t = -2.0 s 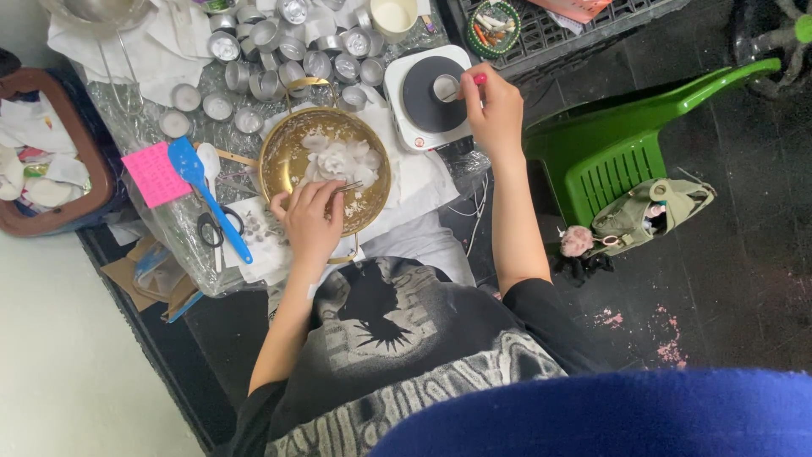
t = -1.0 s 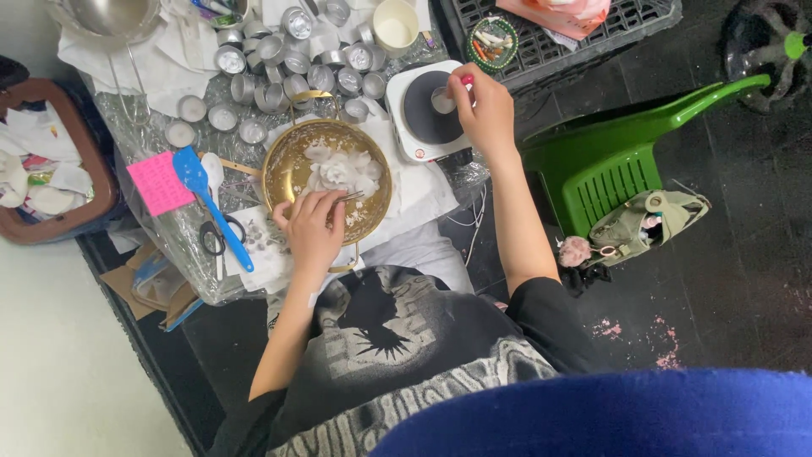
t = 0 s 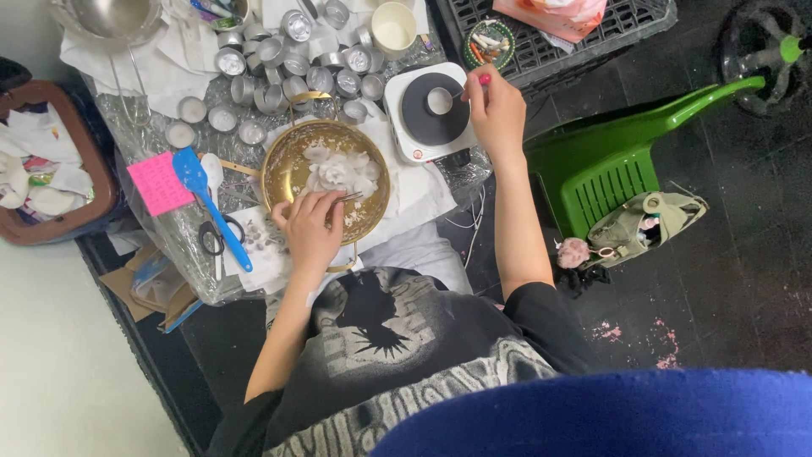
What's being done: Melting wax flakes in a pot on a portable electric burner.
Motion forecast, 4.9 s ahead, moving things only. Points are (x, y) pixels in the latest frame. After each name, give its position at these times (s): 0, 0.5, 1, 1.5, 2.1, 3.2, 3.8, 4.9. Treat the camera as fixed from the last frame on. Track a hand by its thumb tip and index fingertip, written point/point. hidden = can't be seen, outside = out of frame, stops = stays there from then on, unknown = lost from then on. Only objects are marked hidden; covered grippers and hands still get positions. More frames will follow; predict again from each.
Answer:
pink-handled metal stirring tool: (473, 85) (463, 83) (461, 97) (468, 90) (469, 92) (474, 96) stops
right hand: (470, 76)/(469, 84) (457, 75)/(456, 81) (454, 89)/(452, 97) (463, 81)/(460, 89) (467, 81)/(463, 90) (471, 84)/(468, 93) (477, 84)/(474, 91) (479, 87)/(473, 98)

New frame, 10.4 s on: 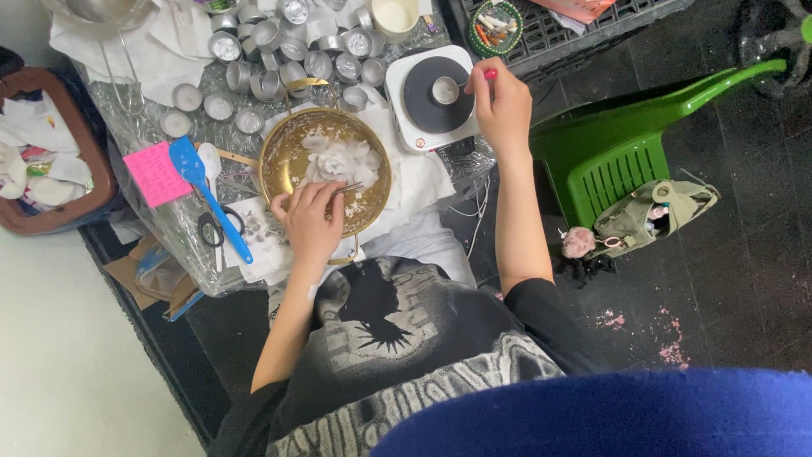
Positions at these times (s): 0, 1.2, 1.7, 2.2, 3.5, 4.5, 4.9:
pink-handled metal stirring tool: (478, 80) (477, 80) (472, 88) (482, 87) (483, 86) (482, 85) (491, 96)
right hand: (477, 70)/(474, 77) (477, 70)/(473, 77) (469, 78)/(467, 87) (482, 74)/(477, 82) (481, 74)/(477, 83) (482, 74)/(476, 83) (493, 90)/(487, 96)

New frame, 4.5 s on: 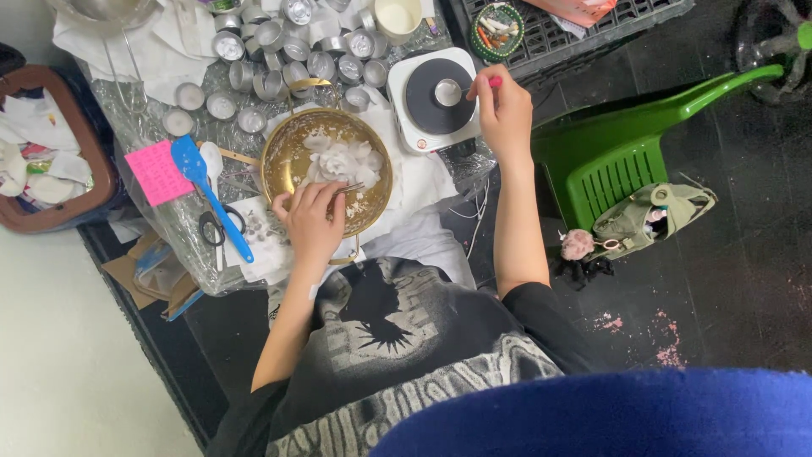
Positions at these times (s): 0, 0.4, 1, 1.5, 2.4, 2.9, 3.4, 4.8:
pink-handled metal stirring tool: (483, 86) (492, 97) (489, 148) (520, 142) (495, 148) (496, 150) (499, 151) (487, 99)
right hand: (483, 75)/(477, 84) (494, 91)/(488, 97) (514, 127)/(508, 118) (522, 142)/(519, 135) (470, 151)/(482, 160) (465, 154)/(483, 161) (460, 156)/(485, 162) (492, 90)/(483, 99)

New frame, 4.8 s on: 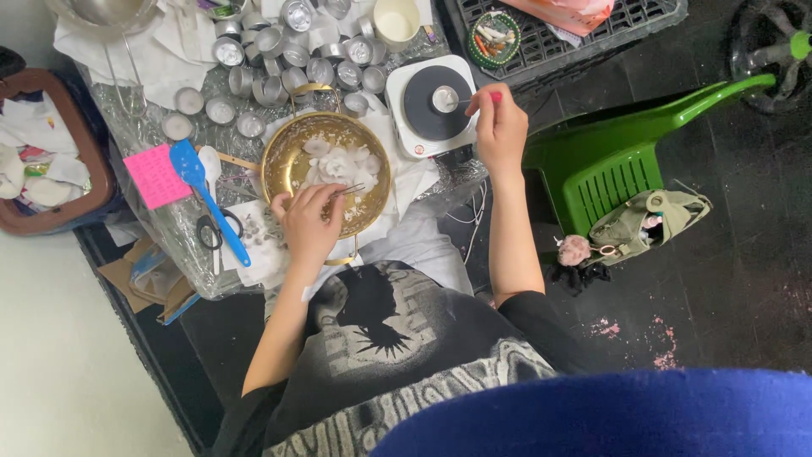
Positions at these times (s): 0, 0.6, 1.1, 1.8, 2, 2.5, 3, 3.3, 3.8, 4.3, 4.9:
pink-handled metal stirring tool: (482, 99) (476, 96) (493, 96) (515, 118) (522, 126) (502, 148) (406, 183) (392, 173) (390, 169) (404, 157) (392, 172)
metal tweezers: (348, 189) (348, 190) (348, 191) (396, 134) (422, 113) (432, 115) (348, 154) (345, 163) (345, 174) stops
left hand: (342, 196)/(342, 190) (342, 197)/(342, 191) (342, 197)/(342, 191) (387, 138)/(389, 130) (414, 115)/(418, 107) (423, 121)/(426, 114) (343, 167)/(341, 159) (344, 175)/(338, 166) (347, 182)/(343, 172) (342, 183)/(337, 177) (346, 186)/(343, 183)
right hand: (487, 91)/(478, 99) (477, 85)/(471, 95) (498, 91)/(488, 96) (536, 120)/(522, 116) (546, 126)/(529, 123) (523, 139)/(510, 139) (401, 177)/(399, 167) (397, 179)/(393, 170) (396, 175)/(392, 167) (409, 161)/(404, 155) (400, 175)/(393, 171)

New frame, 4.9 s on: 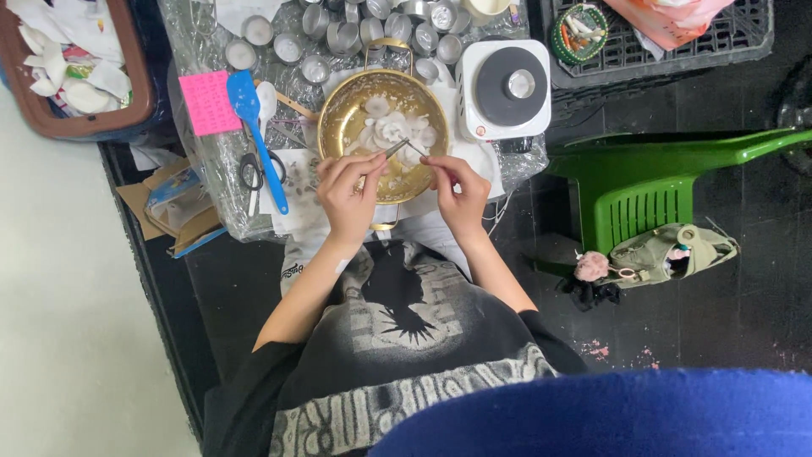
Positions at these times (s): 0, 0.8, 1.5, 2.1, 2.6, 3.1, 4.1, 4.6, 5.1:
pink-handled metal stirring tool: (429, 160) (433, 162) (432, 168) (438, 148) (418, 137) (432, 138) (529, 145) (523, 119) (523, 117)
metal tweezers: (391, 150) (392, 154) (385, 152) (384, 156) (386, 157) (386, 157) (372, 145) (376, 159) (376, 161)
left hand: (382, 163)/(381, 160) (379, 169)/(383, 168) (377, 164)/(372, 166) (373, 169)/(370, 167) (377, 170)/(373, 168) (377, 170)/(372, 166) (360, 152)/(362, 141) (369, 168)/(372, 157) (369, 169)/(373, 158)
right hand: (436, 165)/(431, 158) (437, 166)/(434, 161) (439, 173)/(436, 165) (422, 158)/(425, 147) (406, 150)/(403, 143) (425, 141)/(424, 140) (531, 153)/(528, 149) (530, 123)/(529, 115) (524, 119)/(526, 111)

